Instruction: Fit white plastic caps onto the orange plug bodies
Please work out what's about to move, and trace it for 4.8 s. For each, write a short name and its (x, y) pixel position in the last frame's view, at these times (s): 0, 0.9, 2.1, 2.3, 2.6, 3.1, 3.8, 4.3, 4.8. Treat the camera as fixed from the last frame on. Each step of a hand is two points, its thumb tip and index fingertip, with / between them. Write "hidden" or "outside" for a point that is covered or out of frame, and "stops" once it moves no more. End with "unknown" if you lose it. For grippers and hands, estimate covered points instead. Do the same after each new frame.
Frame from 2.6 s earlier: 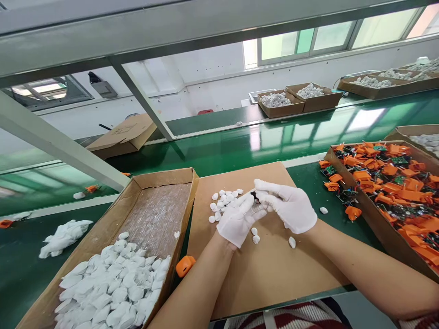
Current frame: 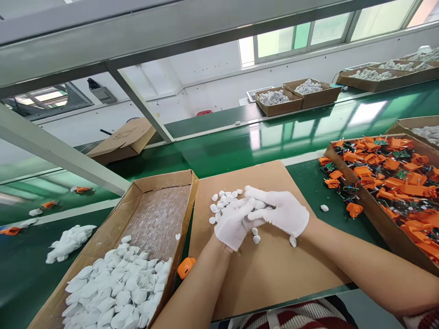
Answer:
orange plug body with circuit board: hidden hidden (255, 201) (255, 205) (259, 202) (257, 203) (253, 203) (252, 198) (250, 194)
white plastic cap: (259, 204) (253, 198) (254, 194) (255, 198) (257, 195) hidden hidden hidden hidden
left hand: (255, 199)/(260, 197) (249, 194)/(256, 197) (255, 201)/(263, 196) (253, 206)/(264, 196) (257, 200)/(264, 193) (261, 202)/(267, 199) (254, 199)/(267, 200) (256, 200)/(269, 203) (251, 195)/(255, 197)
right hand: (252, 214)/(247, 185) (252, 204)/(246, 192) (257, 198)/(247, 185) (255, 196)/(246, 190) (259, 195)/(247, 187) (257, 204)/(247, 190) (259, 200)/(247, 186) (254, 196)/(248, 193) (243, 223)/(245, 184)

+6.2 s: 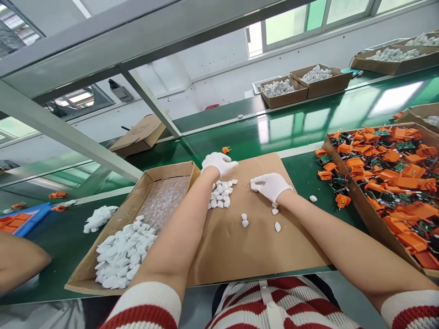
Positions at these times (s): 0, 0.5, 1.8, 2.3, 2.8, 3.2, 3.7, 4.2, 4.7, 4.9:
orange plug body with circuit board: hidden hidden (259, 170) (248, 172) (233, 172) (239, 173) (241, 175) (245, 171) (246, 176) (247, 179)
white plastic cap: (180, 168) (157, 163) stops
left hand: (236, 167)/(231, 166) (251, 180)/(249, 182) (245, 180)/(245, 167) (247, 178)/(248, 174) (234, 173)/(239, 175) (233, 172)/(239, 175) (234, 173)/(238, 172) (240, 177)/(243, 167) (242, 175)/(251, 173) (246, 177)/(251, 172)
right hand: (252, 188)/(249, 184) (249, 179)/(248, 175) (257, 176)/(260, 174) (247, 174)/(247, 179) (256, 167)/(256, 166) (256, 168)/(254, 167) (251, 172)/(248, 172) (252, 166)/(252, 162) (250, 176)/(249, 170) (249, 177)/(251, 170)

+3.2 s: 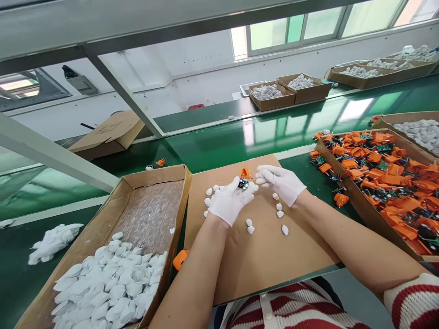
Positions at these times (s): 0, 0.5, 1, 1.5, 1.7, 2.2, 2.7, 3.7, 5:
orange plug body with circuit board: (245, 176) (245, 178) (252, 174) (252, 180) (254, 183) (255, 183) (257, 188) (260, 183) (261, 174)
left hand: (238, 176)/(245, 178) (238, 177)/(241, 176) (248, 181)/(249, 170) (251, 179)/(257, 176) (255, 180)/(258, 175) (256, 180)/(258, 182) (253, 180)/(257, 186) (250, 178)/(255, 183) (250, 175)/(256, 183)
right hand: (262, 170)/(257, 170) (260, 175)/(253, 175) (263, 169)/(257, 165) (257, 179)/(253, 173) (256, 180)/(255, 173) (256, 181)/(255, 176) (255, 180)/(253, 176) (252, 185)/(251, 170) (254, 191)/(249, 177)

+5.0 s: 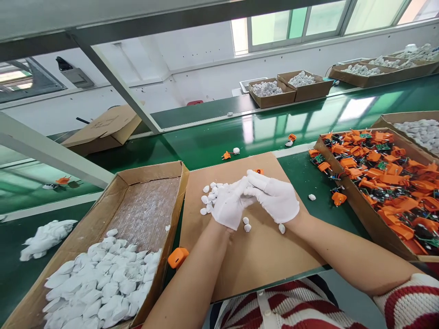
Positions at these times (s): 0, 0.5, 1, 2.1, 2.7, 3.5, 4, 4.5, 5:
orange plug body with circuit board: (258, 172) (259, 176) (261, 180) hidden (248, 180) hidden hidden hidden hidden
left hand: (247, 173)/(253, 181) (252, 180)/(252, 191) (248, 179)/(249, 186) (255, 191)/(255, 189) (252, 180)/(262, 179) (245, 177)/(251, 180) (249, 179)/(254, 184) unknown
right hand: (251, 188)/(246, 175) (245, 198)/(245, 171) unknown

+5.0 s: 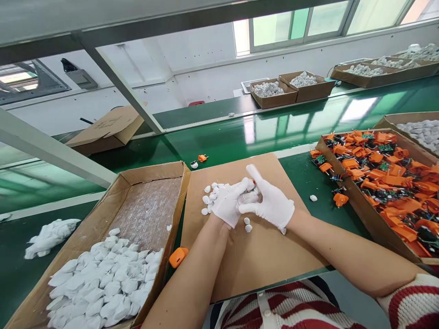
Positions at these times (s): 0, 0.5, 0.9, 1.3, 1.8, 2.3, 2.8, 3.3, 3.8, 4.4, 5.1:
orange plug body with circuit board: hidden (256, 172) (257, 175) (258, 177) hidden hidden hidden hidden (260, 190) (256, 191) (255, 177)
white plastic cap: (249, 185) hidden hidden hidden hidden (253, 182) (258, 183) (257, 183) (261, 185) (257, 186) (252, 183)
left hand: (248, 178)/(249, 184) (247, 177)/(252, 179) (246, 177)/(244, 184) (258, 185)/(254, 188) (255, 187)/(251, 195) (248, 176)/(260, 178) (254, 182)/(256, 175) (255, 181)/(254, 191) (257, 184)/(263, 187) (254, 181)/(260, 190) (247, 178)/(251, 186)
right hand: (241, 204)/(249, 167) (237, 202)/(247, 172) (237, 204)/(248, 173) (252, 193)/(245, 177) (249, 199)/(242, 181) (249, 192)/(247, 169) (252, 184)/(250, 170) (248, 198)/(247, 166) (256, 177)/(247, 177) (252, 196)/(245, 170) (245, 197)/(251, 163)

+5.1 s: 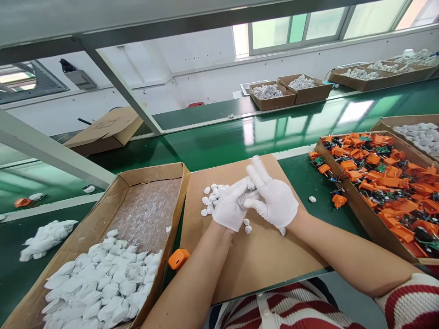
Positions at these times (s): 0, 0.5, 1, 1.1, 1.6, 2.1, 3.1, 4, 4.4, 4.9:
orange plug body with circuit board: (254, 178) (254, 168) (256, 167) (253, 167) (257, 189) (236, 166) (191, 168) stops
orange plug body with circuit board: (339, 200) (339, 200) (339, 200) (339, 200) (339, 200) (339, 200) (339, 200) hidden hidden (307, 183)
left hand: (247, 179)/(250, 187) (245, 176)/(251, 175) (245, 182)/(246, 175) (244, 182)/(245, 174) (259, 186)/(257, 190) (239, 170)/(232, 164) (239, 184)/(233, 182) (258, 197)/(251, 175) (244, 189)/(244, 180) (252, 197)/(253, 183)
right hand: (245, 198)/(250, 164) (246, 198)/(257, 161) (255, 189)/(251, 178) (254, 189)/(249, 178) (251, 195)/(243, 178) (279, 214)/(276, 201) (263, 187)/(261, 184) (260, 177)/(257, 171) unknown

